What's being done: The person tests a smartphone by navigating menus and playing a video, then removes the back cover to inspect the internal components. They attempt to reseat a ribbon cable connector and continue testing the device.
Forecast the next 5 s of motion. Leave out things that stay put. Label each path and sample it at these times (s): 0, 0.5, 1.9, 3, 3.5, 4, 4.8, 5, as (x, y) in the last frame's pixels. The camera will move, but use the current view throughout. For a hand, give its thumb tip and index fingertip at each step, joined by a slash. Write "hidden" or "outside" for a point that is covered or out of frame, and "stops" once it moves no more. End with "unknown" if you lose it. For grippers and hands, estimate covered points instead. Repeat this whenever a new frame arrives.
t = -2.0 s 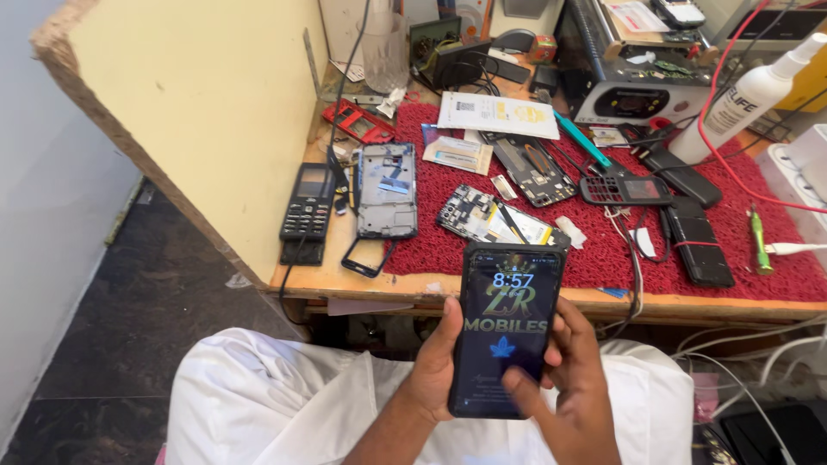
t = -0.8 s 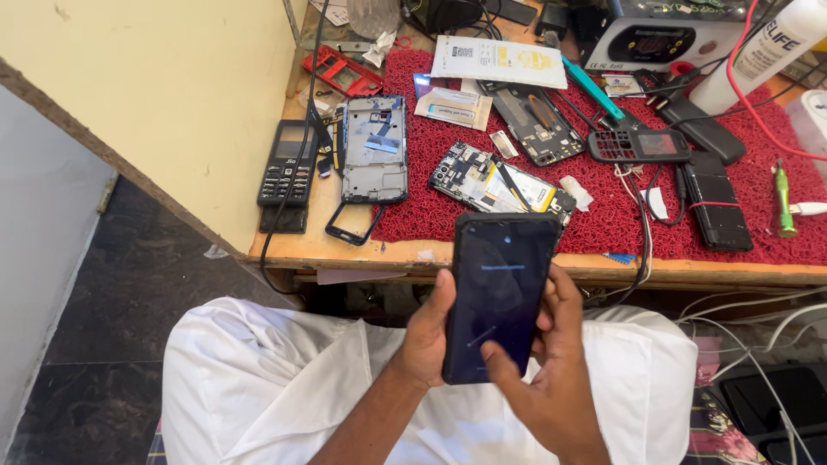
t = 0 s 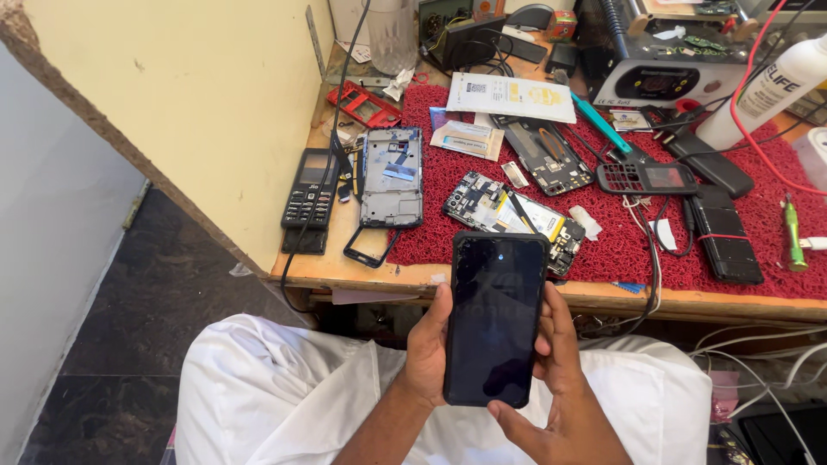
smartphone in black case: (495, 320) (517, 335) (494, 310) (492, 315) stops
left hand: (438, 281)/(532, 294) (457, 296)/(552, 306) (439, 273)/(525, 269) (444, 281)/(510, 281) stops
right hand: (493, 406)/(550, 279) (504, 432)/(573, 297) (560, 347)/(523, 309) (516, 294)/(557, 235) (509, 327)/(561, 256) (495, 317)/(554, 249) (477, 320)/(544, 252) (480, 316)/(547, 253)

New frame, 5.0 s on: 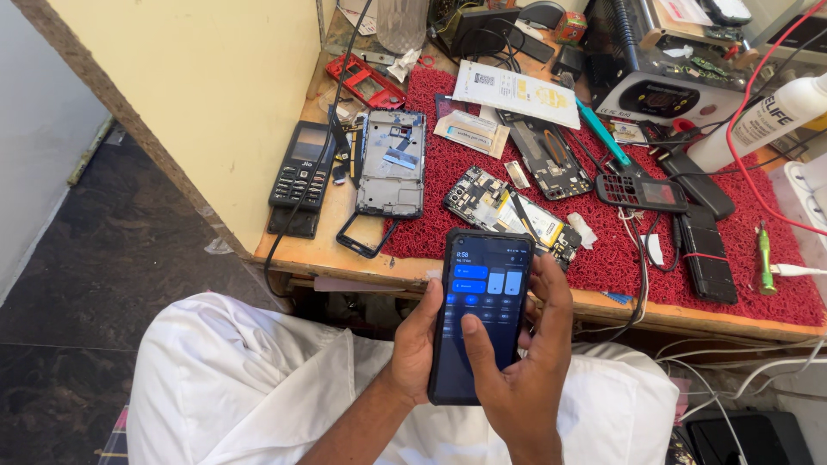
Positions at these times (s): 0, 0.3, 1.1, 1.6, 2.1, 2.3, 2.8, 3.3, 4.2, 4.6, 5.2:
smartphone in black case: (479, 318) (479, 318) (478, 318) (477, 315) (480, 317) (480, 316) (481, 315) (481, 317) (487, 313) (534, 195) (528, 82)
left hand: (429, 277)/(507, 285) (428, 278)/(502, 286) (426, 277)/(513, 286) (425, 277)/(509, 284) (426, 277)/(516, 292) (428, 277)/(515, 289) (428, 274)/(520, 293) (429, 275)/(521, 292) (445, 288)/(514, 280) (465, 283)/(496, 232) (489, 321)/(515, 308)
right hand: (472, 318)/(546, 260) (510, 317)/(552, 258) (538, 340)/(564, 290) (500, 379)/(529, 326) (497, 350)/(527, 297) (498, 344)/(528, 291) (520, 360)/(549, 308) (496, 368)/(551, 312) (429, 398)/(534, 309) (523, 282)/(596, 175) (532, 126)/(570, 46)

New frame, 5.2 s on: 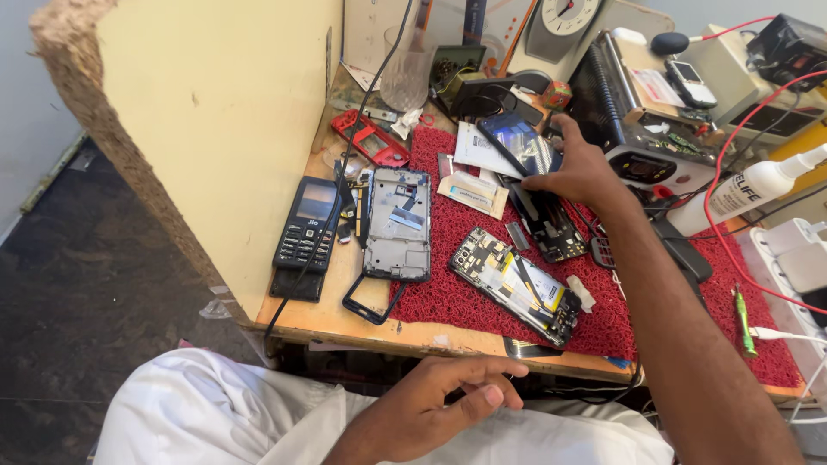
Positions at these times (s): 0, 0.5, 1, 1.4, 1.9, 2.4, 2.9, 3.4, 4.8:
backless smartphone with exposed battery: (514, 285) (514, 285) (510, 281) (522, 270) (563, 238) (564, 242) (563, 251) stops
left hand: (500, 396)/(521, 378) (482, 374)/(504, 355) (469, 365)/(493, 348) (461, 341)/(487, 340) (554, 305)/(498, 222) (536, 279)/(504, 212) (535, 286)/(524, 231) (516, 267)/(525, 233) (566, 270)/(545, 215)
right hand: (523, 186)/(556, 114) (503, 322)/(526, 235) (501, 319)/(518, 222) (511, 288)/(542, 218) (598, 239)/(551, 222) (606, 245)/(562, 225) (607, 263)/(562, 242) (603, 266)/(562, 244) (602, 259)/(560, 234)

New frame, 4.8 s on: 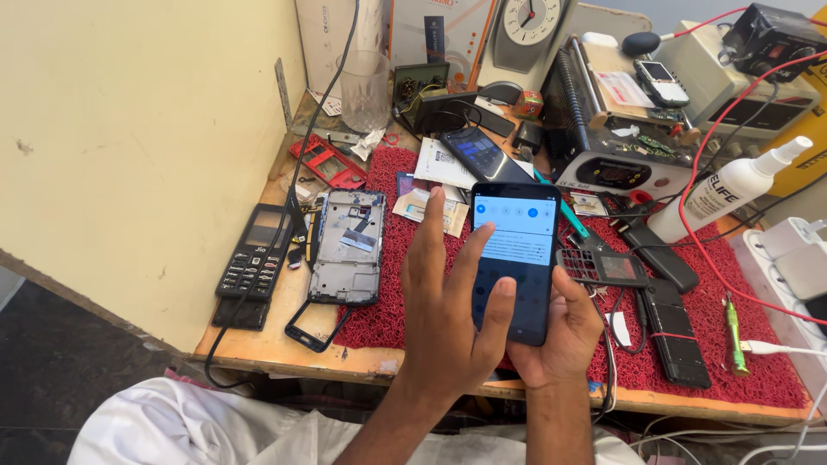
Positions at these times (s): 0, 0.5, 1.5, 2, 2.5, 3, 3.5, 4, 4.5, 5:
backless smartphone with exposed battery: (513, 264) (515, 264) (514, 265) (515, 265) (514, 265) (514, 265) (513, 265) (512, 265) (505, 267) (465, 257)
left hand: (505, 283)/(484, 227) (510, 275)/(476, 214) (501, 265)/(465, 210) (504, 265)/(470, 210) (504, 262)/(471, 208) (490, 272)/(456, 218) (497, 292)/(464, 229) (497, 292)/(465, 229) (494, 292)/(460, 230) (489, 308)/(427, 227)
right hand: (564, 269)/(523, 244) (567, 270)/(526, 248) (567, 272)/(527, 247) (567, 273)/(527, 248) (567, 274)/(527, 251) (568, 274)/(526, 252) (567, 274)/(526, 251) (566, 273)/(525, 251) (556, 277)/(516, 243) (496, 312)/(498, 250)

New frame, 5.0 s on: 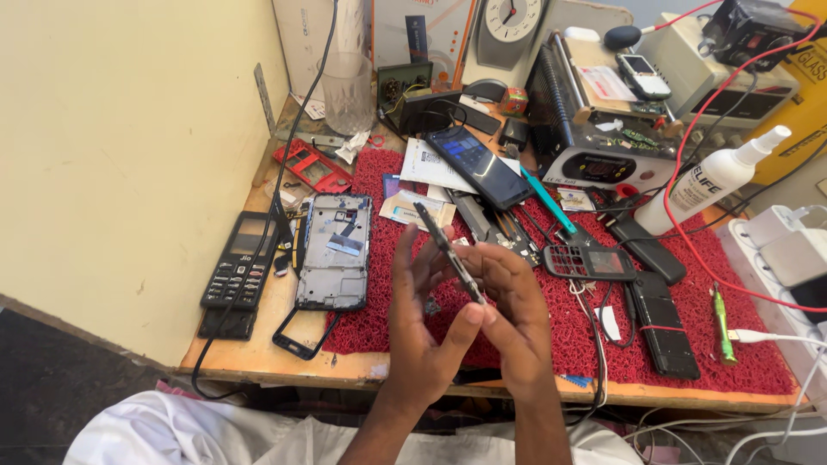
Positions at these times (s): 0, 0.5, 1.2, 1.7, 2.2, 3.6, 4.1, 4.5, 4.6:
backless smartphone with exposed battery: (451, 256) (445, 261) (494, 273) (488, 276) (484, 276) (484, 276) (507, 264) (519, 259) (519, 260)
left hand: (477, 305)/(412, 226) (474, 305)/(405, 231) (502, 312)/(445, 231) (498, 303)/(444, 231) (496, 301)/(442, 229) (492, 302)/(440, 235) (489, 321)/(445, 232) (501, 333)/(466, 237) (500, 334)/(466, 236)
right hand: (484, 309)/(485, 247) (475, 314)/(490, 236) (548, 276)/(508, 249) (542, 277)/(504, 247) (538, 277)/(498, 250) (539, 276)/(500, 249) (560, 268)/(517, 247) (571, 270)/(523, 242) (571, 269)/(525, 240)

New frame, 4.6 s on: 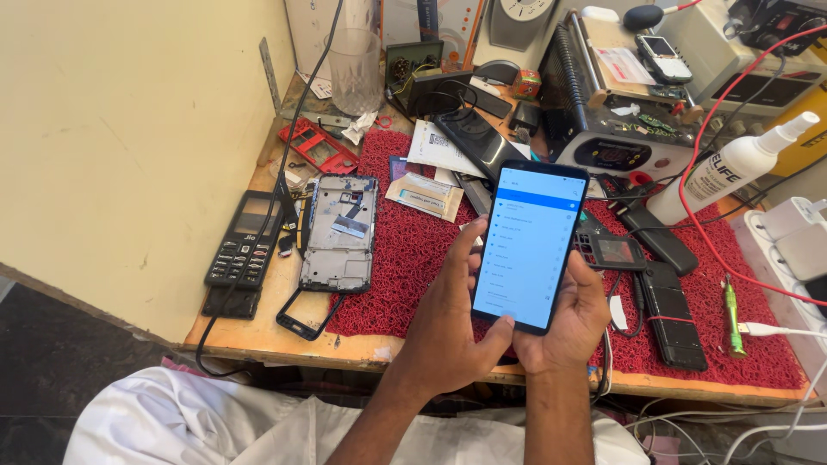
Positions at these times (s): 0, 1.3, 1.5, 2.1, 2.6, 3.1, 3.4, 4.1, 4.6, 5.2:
backless smartphone with exposed battery: (529, 247) (524, 248) (523, 249) (521, 249) (521, 251) (516, 250) stops
left hand: (508, 321)/(476, 221) (503, 318)/(475, 221) (505, 318)/(476, 222) (503, 316)/(475, 222) (499, 316)/(475, 223) (495, 294)/(470, 222) (496, 286)/(470, 219) (486, 295)/(465, 223) (495, 292)/(467, 220) (486, 297)/(464, 222)
right hand: (582, 257)/(535, 227) (527, 294)/(533, 232) (571, 260)/(538, 229) (565, 270)/(538, 227) (543, 283)/(533, 226) (573, 273)/(534, 225) (585, 268)/(530, 228) stops

